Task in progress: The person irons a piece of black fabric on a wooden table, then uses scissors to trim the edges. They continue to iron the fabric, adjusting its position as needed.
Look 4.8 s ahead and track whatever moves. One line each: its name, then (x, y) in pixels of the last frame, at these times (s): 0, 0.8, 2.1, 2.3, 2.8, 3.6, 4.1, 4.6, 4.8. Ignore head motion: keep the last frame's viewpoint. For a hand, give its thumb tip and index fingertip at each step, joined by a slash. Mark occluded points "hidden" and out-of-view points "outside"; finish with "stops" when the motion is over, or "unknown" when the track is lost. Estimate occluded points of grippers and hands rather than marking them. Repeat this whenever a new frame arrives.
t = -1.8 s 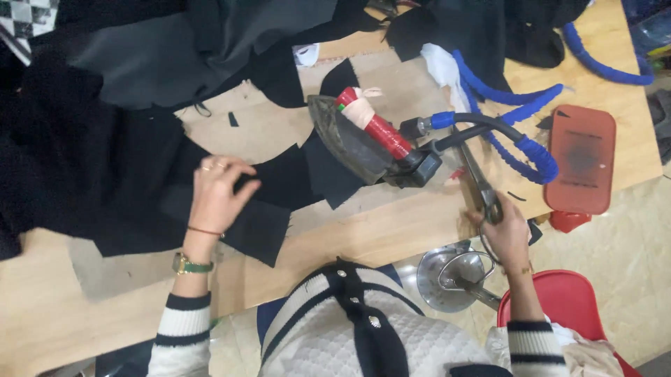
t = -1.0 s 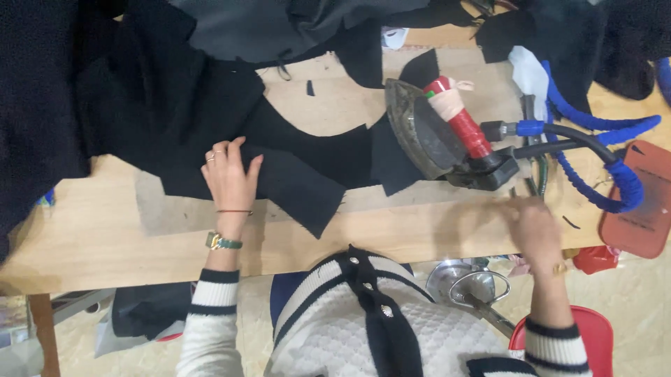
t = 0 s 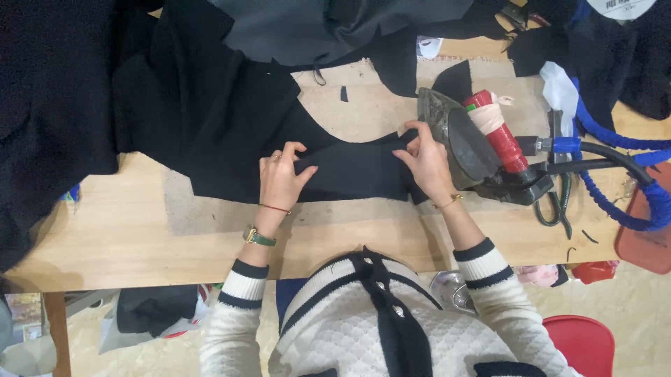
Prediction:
steam iron with red handle: (480, 147) (480, 147) (480, 147) (474, 143) (468, 141) (474, 145) (480, 141) (428, 165) (427, 165)
left hand: (313, 171)/(303, 153) (318, 181)/(303, 159) (419, 208)/(422, 171) (418, 207)/(423, 171) (416, 207)/(420, 171) (417, 208)/(421, 172) (409, 207)/(410, 181) (388, 204)/(377, 174) (386, 203)/(374, 174)
right hand: (398, 154)/(408, 127) (411, 152)/(413, 136) (484, 173)/(502, 156) (473, 139)/(496, 109) (482, 197)/(513, 136) (464, 134)/(486, 110) (471, 135)/(493, 106) (422, 167)/(433, 134) (421, 165)/(431, 133)

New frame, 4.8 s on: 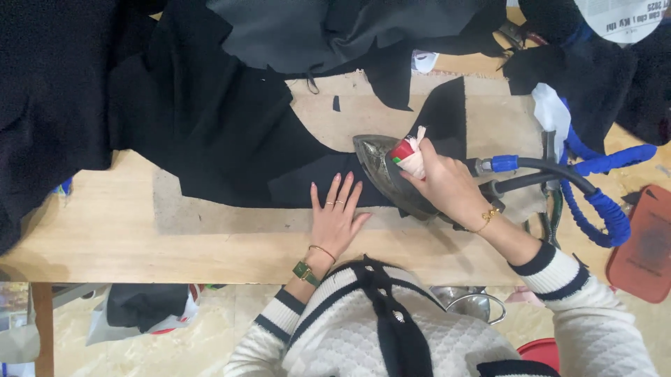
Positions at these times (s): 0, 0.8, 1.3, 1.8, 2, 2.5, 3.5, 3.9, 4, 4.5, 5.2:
steam iron with red handle: (412, 178) (417, 181) (412, 182) (413, 181) (415, 181) (433, 186) (418, 161) (425, 164) (427, 167) (431, 163) (431, 163)
left hand: (372, 213)/(361, 183) (321, 205)/(296, 180) (372, 231)/(368, 197) (370, 229)/(366, 198) (365, 224)/(359, 194) (358, 216)/(345, 186) (355, 214)/(337, 184) (334, 210)/(311, 185) (327, 210)/(303, 186) (293, 194)/(269, 175) (288, 184)/(277, 177)
right hand: (404, 179)/(416, 147) (407, 178)/(420, 147) (407, 179)/(420, 149) (406, 176)/(419, 147) (411, 180)/(419, 151) (430, 189)/(430, 176) (416, 156)/(411, 148) (420, 163)/(419, 156) (422, 166)/(421, 157) (542, 221)/(565, 209) (544, 245)/(572, 243)

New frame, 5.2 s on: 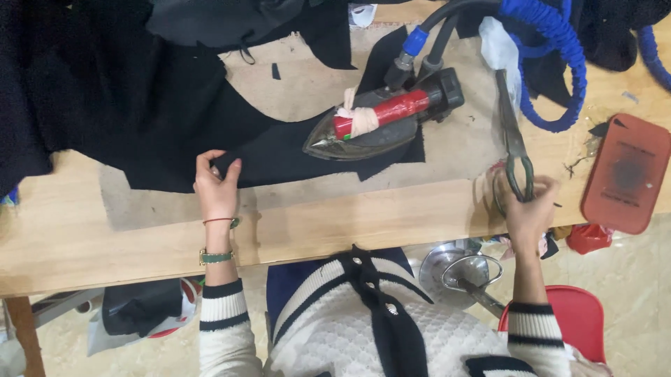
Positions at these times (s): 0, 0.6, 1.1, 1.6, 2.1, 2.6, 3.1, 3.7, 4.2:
large tailor's scissors: (514, 145) (465, 281) (239, 260) (245, 219) (248, 234) (319, 239) (450, 224) (492, 128) (485, 128)
dark fabric offcut: hidden hidden hidden hidden (221, 151) (230, 41) (259, 60) (206, 71) (248, 58)
left hand: (236, 162)/(222, 157) (225, 165)/(227, 151) (225, 165)/(239, 163) (222, 170)/(237, 168) (210, 156)/(226, 153) (244, 42)/(234, 27) (268, 68)/(268, 62) (216, 69)/(212, 67) (247, 60)/(251, 61)
right hand: (505, 189)/(532, 182) (413, 299)/(439, 291) (251, 291)/(259, 257) (252, 232)/(264, 209) (262, 253)/(262, 222) (325, 279)/(329, 233) (438, 268)/(458, 224) (470, 155)/(499, 121) (477, 160)/(497, 122)

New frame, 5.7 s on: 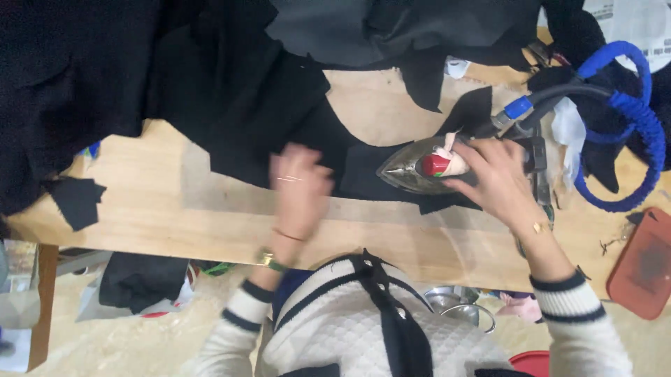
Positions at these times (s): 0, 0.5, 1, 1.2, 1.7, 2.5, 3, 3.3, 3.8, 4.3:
steam iron with red handle: (451, 165) (452, 164) (445, 166) (440, 166) (402, 162) (399, 163) (400, 163) (406, 163) stops
left hand: (295, 166)/(301, 157) (373, 198)/(366, 165) (366, 199)/(356, 165) (366, 199)/(354, 165) (352, 194)/(344, 184) (386, 224)/(384, 223) (408, 226)/(407, 224) (371, 168)/(374, 168) (333, 111)/(336, 105) (331, 105)/(336, 101)
right hand: (449, 180)/(456, 149) (439, 170)/(453, 160) (435, 165)/(447, 156) (430, 165)/(440, 156) (386, 157)/(392, 144) (382, 157)/(389, 142) (380, 155)/(387, 139) (375, 164)/(387, 128) (312, 254)/(304, 244) (307, 262)/(302, 245)

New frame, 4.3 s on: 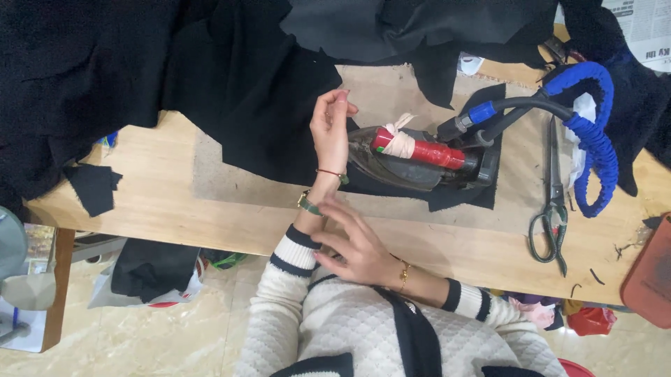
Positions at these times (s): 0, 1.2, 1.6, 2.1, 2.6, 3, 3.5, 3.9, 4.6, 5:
steam iron with red handle: (416, 157) (416, 157) (416, 157) (416, 157) (416, 157) (416, 157) (416, 157) (412, 153) (432, 175) (406, 182)
left hand: (342, 96)/(347, 93) (348, 101)/(359, 93) (350, 99)/(354, 91) (351, 98)/(350, 91) (333, 101)/(337, 97) (317, 98)/(323, 96) (300, 132)/(303, 123) (366, 213)/(370, 190) (360, 211)/(361, 190) (327, 194)/(330, 182)
right hand: (313, 251)/(309, 233) (305, 198)/(292, 190) (306, 202)/(300, 195) (311, 192)/(305, 194) (335, 189)/(325, 207) (313, 209)/(304, 189) (374, 176)/(370, 168) (391, 156)/(403, 143) (425, 177)/(433, 172) (392, 190)/(395, 179)

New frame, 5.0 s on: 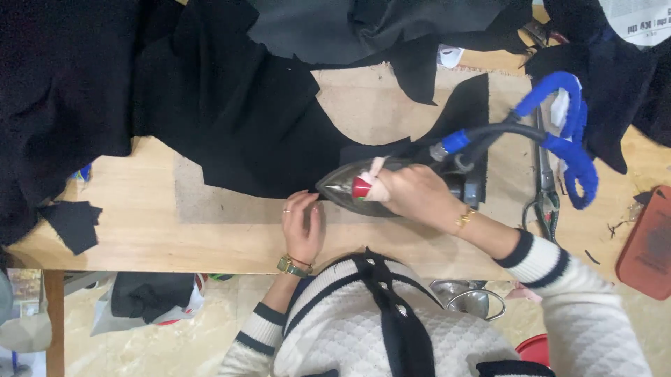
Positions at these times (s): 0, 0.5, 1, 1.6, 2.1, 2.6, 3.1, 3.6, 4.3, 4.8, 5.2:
steam iron with red handle: (393, 188) (373, 182) (376, 184) (375, 185) (372, 183) (371, 183) (372, 185) (418, 195) (417, 183) (368, 168) (368, 167)
left hand: (314, 207)/(316, 195) (325, 214)/(327, 205) (337, 220)/(342, 213) (337, 221)/(342, 213) (335, 220)/(340, 214) (334, 220)/(339, 214) (336, 220)/(342, 214) (344, 218)/(344, 203) (358, 221)/(350, 192) (352, 222)/(353, 205) (349, 223)/(352, 210)
right hand: (379, 198)/(382, 186) (355, 177)/(357, 165) (356, 174)/(357, 165) (356, 176)/(356, 166) (355, 179)/(356, 168) (355, 180)/(356, 168) (359, 181)/(356, 168) (413, 198)/(413, 183) (407, 181)/(411, 171) (350, 164)/(351, 149) (350, 165)/(350, 145)

